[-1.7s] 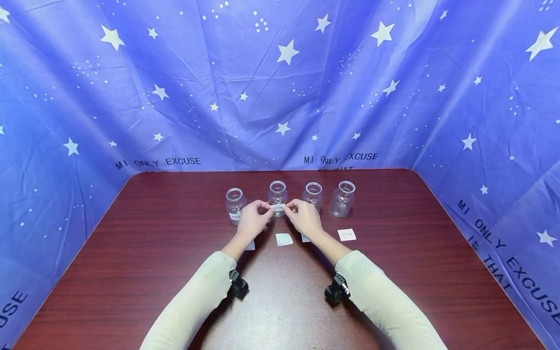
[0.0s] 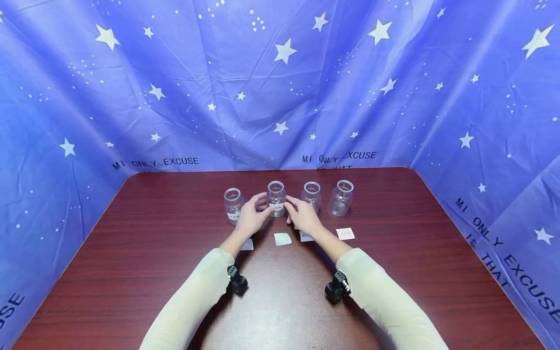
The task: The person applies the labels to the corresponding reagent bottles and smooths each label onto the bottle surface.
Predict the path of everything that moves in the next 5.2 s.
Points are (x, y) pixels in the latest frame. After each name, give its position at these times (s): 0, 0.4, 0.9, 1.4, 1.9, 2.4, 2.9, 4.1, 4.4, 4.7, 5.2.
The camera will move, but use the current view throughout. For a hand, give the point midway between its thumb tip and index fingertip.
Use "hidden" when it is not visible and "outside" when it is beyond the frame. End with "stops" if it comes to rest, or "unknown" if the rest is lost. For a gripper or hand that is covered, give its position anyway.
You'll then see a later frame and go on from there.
left hand: (273, 200) (274, 200) (270, 198) (271, 203) (272, 203) (268, 205) (280, 221) (305, 238) (305, 239) (306, 239) (304, 234)
right hand: (289, 200) (285, 201) (287, 199) (286, 204) (286, 203) (288, 204) (296, 218) (318, 237) stops

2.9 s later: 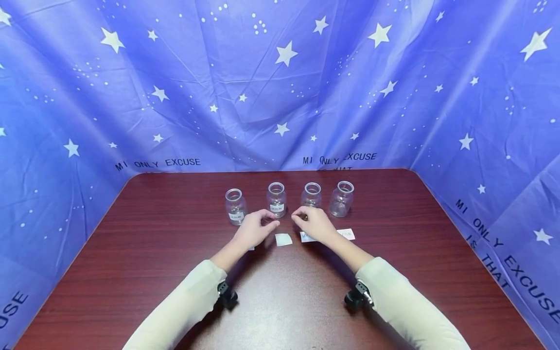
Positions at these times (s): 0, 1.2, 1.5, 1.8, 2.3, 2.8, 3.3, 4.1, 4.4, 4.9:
white adhesive label: (306, 237) (308, 236) (308, 236) (308, 237) (308, 234) (305, 228) (304, 225) (302, 225) (301, 223) (306, 218)
left hand: (281, 221) (305, 238) (306, 239) (306, 240) (304, 235) (301, 233) (299, 230) (306, 228) stops
right hand: (296, 218) (319, 238) (318, 239) (317, 238) (316, 238) (312, 232) (312, 224) (307, 227) (306, 226) (316, 218)

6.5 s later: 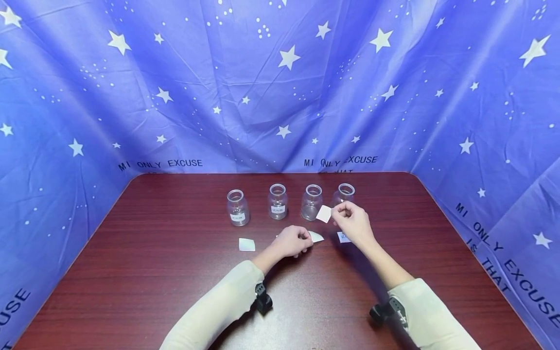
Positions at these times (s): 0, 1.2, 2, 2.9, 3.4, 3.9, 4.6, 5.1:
white adhesive label: (325, 214) (320, 216) (309, 217) (308, 212) (307, 213) (310, 217) (310, 220) (314, 218)
left hand: (316, 246) (308, 233) (308, 218) (304, 215) (303, 215) (307, 221) (306, 222) (311, 220)
right hand: (338, 213) (333, 215) (319, 221) (313, 225) (323, 215) (322, 220) (322, 223) (326, 220)

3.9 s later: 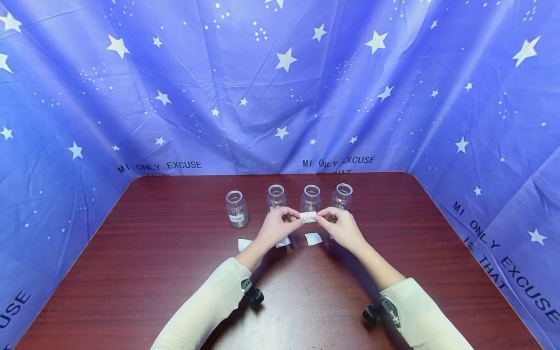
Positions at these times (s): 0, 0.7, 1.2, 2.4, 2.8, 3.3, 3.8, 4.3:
left hand: (305, 221) (305, 222) (309, 220) (310, 213) (310, 213) (308, 212) (308, 205) (308, 205)
right hand: (320, 219) (320, 222) (324, 220) (323, 212) (323, 211) (323, 208) stops

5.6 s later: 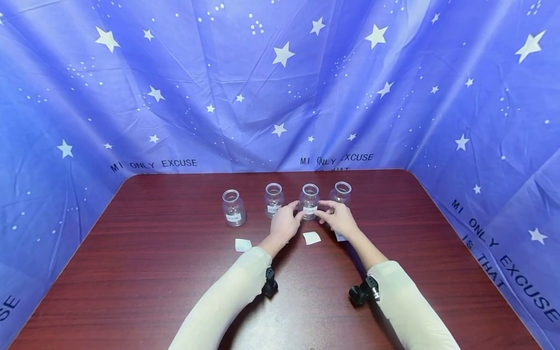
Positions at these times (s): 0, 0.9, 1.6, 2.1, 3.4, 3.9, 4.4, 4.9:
white adhesive label: (340, 236) (340, 236) (343, 235) (343, 234) (346, 231) (344, 227) (338, 226) (328, 224)
left hand: (306, 206) (309, 217) (340, 237) (341, 237) (343, 233) (341, 234) (335, 232) (329, 230)
right hand: (321, 207) (334, 215) (353, 233) (352, 235) (353, 230) (352, 226) (347, 219) (336, 228)

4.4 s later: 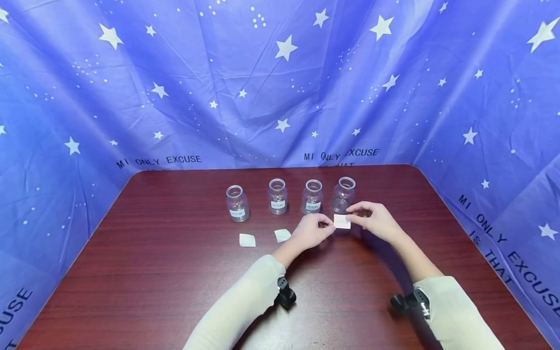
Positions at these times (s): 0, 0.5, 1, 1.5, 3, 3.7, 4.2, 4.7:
white adhesive label: (342, 222) (331, 220) (331, 223) (330, 222) (346, 199) stops
pale label backing paper: hidden hidden hidden hidden (333, 210) (348, 220) (344, 227) (343, 228)
right hand: (351, 215) (340, 224) (336, 224) (336, 223) (360, 198) stops

